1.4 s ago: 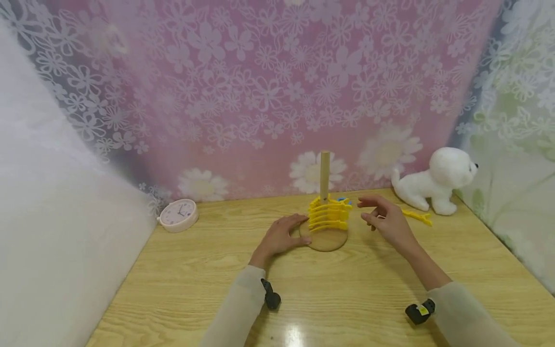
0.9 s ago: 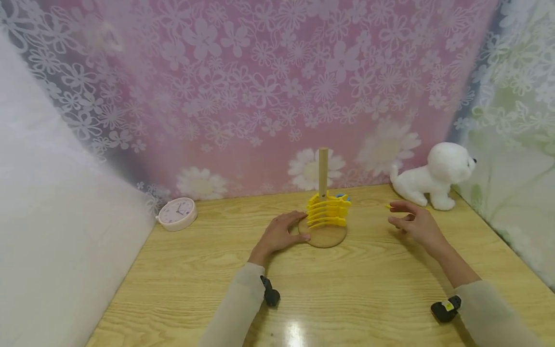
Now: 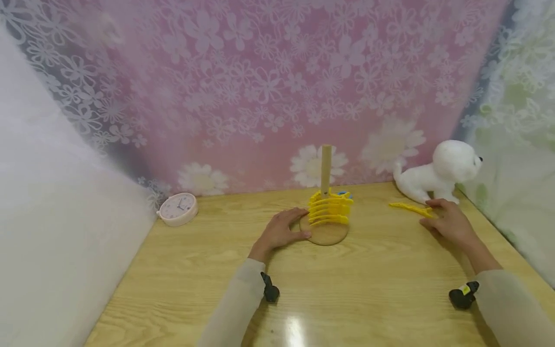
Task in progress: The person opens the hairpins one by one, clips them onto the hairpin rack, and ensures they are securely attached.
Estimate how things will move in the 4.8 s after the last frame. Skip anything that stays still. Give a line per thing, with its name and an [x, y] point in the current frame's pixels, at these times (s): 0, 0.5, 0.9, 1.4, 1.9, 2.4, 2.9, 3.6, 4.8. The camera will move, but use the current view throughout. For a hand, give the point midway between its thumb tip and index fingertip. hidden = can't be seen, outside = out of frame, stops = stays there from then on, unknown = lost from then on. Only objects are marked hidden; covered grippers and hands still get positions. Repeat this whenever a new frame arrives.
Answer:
yellow hair clip: [412, 208] [412, 208] [412, 210] [407, 211] [394, 212] [375, 190] [354, 188] [334, 193] [334, 193]
right hand: [427, 210] [429, 213] [432, 214] [428, 210] [413, 209] [399, 192] [377, 191] [359, 193] [355, 194]

